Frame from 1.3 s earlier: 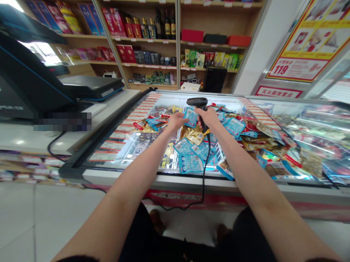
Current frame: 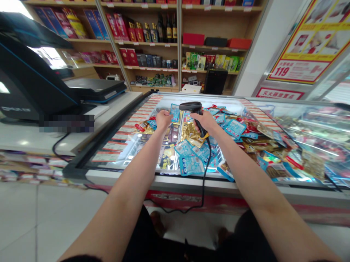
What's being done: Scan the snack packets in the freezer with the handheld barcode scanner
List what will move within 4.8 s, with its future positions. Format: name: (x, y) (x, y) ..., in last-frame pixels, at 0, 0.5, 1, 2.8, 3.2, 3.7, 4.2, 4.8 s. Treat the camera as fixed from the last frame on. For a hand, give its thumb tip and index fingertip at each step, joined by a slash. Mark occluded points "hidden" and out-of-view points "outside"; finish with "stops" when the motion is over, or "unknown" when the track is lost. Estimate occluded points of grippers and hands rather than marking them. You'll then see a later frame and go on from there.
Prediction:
black handheld barcode scanner: (195, 113) (195, 113) (195, 113) (203, 110) (195, 113) (193, 115) stops
light blue snack packet: hidden (174, 113) hidden (156, 118) stops
gold snack packet: (190, 132) (190, 132) (190, 132) (181, 120) (170, 109) (167, 107) stops
right hand: (189, 115)/(195, 121) (189, 115)/(194, 121) (189, 115)/(194, 121) (197, 111)/(201, 114) (190, 115)/(195, 120) (187, 118)/(192, 122) stops

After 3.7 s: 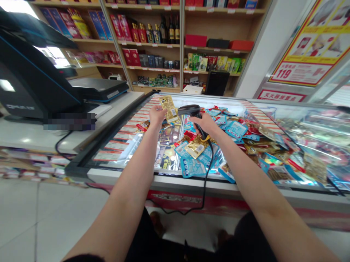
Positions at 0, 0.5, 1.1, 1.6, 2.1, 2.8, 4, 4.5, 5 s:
black handheld barcode scanner: (195, 116) (194, 116) (194, 115) (194, 116) (195, 116) (201, 112) (204, 111) (196, 115) (195, 116)
gold snack packet: (169, 108) (169, 107) (168, 107) (168, 107) (168, 113) hidden hidden (167, 128) (167, 128)
red-edged clear snack packet: (190, 136) (190, 136) (190, 136) (190, 136) (190, 136) (190, 136) hidden (172, 112) (170, 109)
left hand: (167, 111)/(165, 108) (167, 111)/(164, 108) (166, 111)/(163, 109) (167, 110)/(163, 108) (162, 111)/(161, 109) (187, 126)/(185, 124) unknown
right hand: (189, 119)/(194, 122) (189, 120)/(194, 123) (189, 119)/(194, 123) (189, 120)/(194, 124) (190, 119)/(195, 124) (192, 114)/(200, 118) (195, 113)/(201, 117) (190, 118)/(196, 122) (190, 120)/(196, 124)

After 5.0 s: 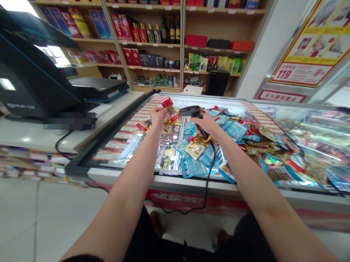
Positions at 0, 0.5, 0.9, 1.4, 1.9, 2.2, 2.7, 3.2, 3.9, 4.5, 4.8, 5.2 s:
black handheld barcode scanner: (195, 116) (195, 117) (195, 117) (196, 116) (208, 110) (210, 110) (214, 108) (215, 107) (212, 109) (211, 110) (209, 110) (204, 111)
red-edged clear snack packet: (170, 109) (169, 109) (169, 109) (168, 109) (160, 112) (160, 118) stops
light blue snack packet: hidden hidden hidden hidden (203, 119) (203, 119) (203, 119) (202, 117) (180, 115) (183, 121) (185, 119) (183, 113)
left hand: (169, 110)/(162, 109) (168, 109)/(162, 109) (168, 109)/(161, 109) (167, 109)/(160, 109) (156, 110)/(153, 108) (158, 117)/(155, 112) (194, 120)/(195, 120) (204, 126)/(204, 124) (179, 118)/(180, 113) (180, 124)/(180, 115) (181, 122)/(181, 119) (181, 117)/(178, 115)
right hand: (190, 120)/(196, 124) (191, 120)/(196, 124) (190, 121)/(195, 124) (191, 119)/(196, 124) (201, 113)/(206, 117) (204, 113)/(208, 116) (207, 110)/(210, 114) (208, 109)/(211, 113) (206, 111)/(209, 114) (204, 112)/(207, 116) (204, 112)/(207, 117) (197, 114)/(202, 117)

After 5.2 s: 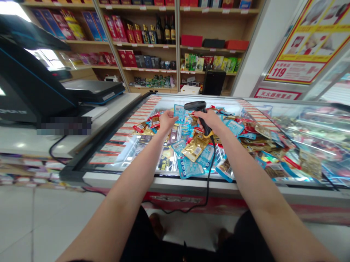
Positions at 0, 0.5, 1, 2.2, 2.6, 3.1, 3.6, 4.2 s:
light blue snack packet: (179, 114) (179, 113) (179, 113) (177, 113) (177, 113) (177, 113) (175, 115) (157, 126)

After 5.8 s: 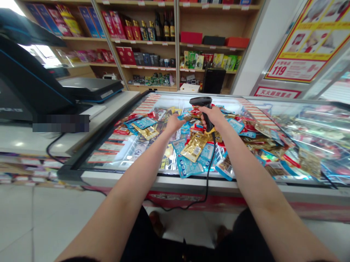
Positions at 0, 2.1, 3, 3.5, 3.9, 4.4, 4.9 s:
black handheld barcode scanner: (205, 107) (201, 110) (202, 110) (202, 110) (201, 110) (200, 111) (197, 112)
blue-edged clear snack packet: (187, 118) (163, 113) (148, 119) stops
blue-edged clear snack packet: hidden (185, 125) (185, 124) (181, 123) (180, 124) (177, 117) (174, 114)
left hand: (182, 122)/(180, 117) (157, 109)/(156, 108) (183, 124)/(186, 120) (171, 123)/(173, 122) (182, 124)/(176, 126) (173, 120)/(173, 118) (170, 118)/(171, 113)
right hand: (199, 109)/(202, 113) (196, 113)/(199, 118) (196, 113)/(200, 116) (196, 113)/(200, 117) (196, 113)/(200, 118) (196, 114)/(200, 118) (191, 116)/(197, 120)

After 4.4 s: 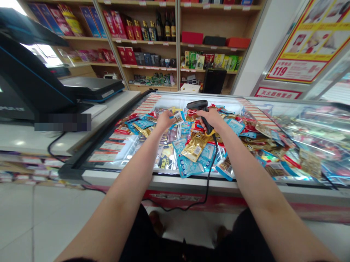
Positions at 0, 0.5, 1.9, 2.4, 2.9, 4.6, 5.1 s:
blue-edged clear snack packet: (178, 116) (175, 114) (173, 113) (173, 113) (171, 113) (149, 117) (149, 117)
left hand: (174, 120)/(174, 118) (171, 118)/(172, 113) (169, 116)/(170, 112) (169, 115)/(170, 113) (167, 114)/(167, 110) (181, 121)/(178, 125) (186, 121)/(179, 119)
right hand: (197, 114)/(200, 118) (192, 116)/(198, 120) (190, 116)/(198, 121) (190, 117)/(197, 121) (193, 116)/(198, 120) (200, 109)/(202, 115) (199, 110)/(202, 115)

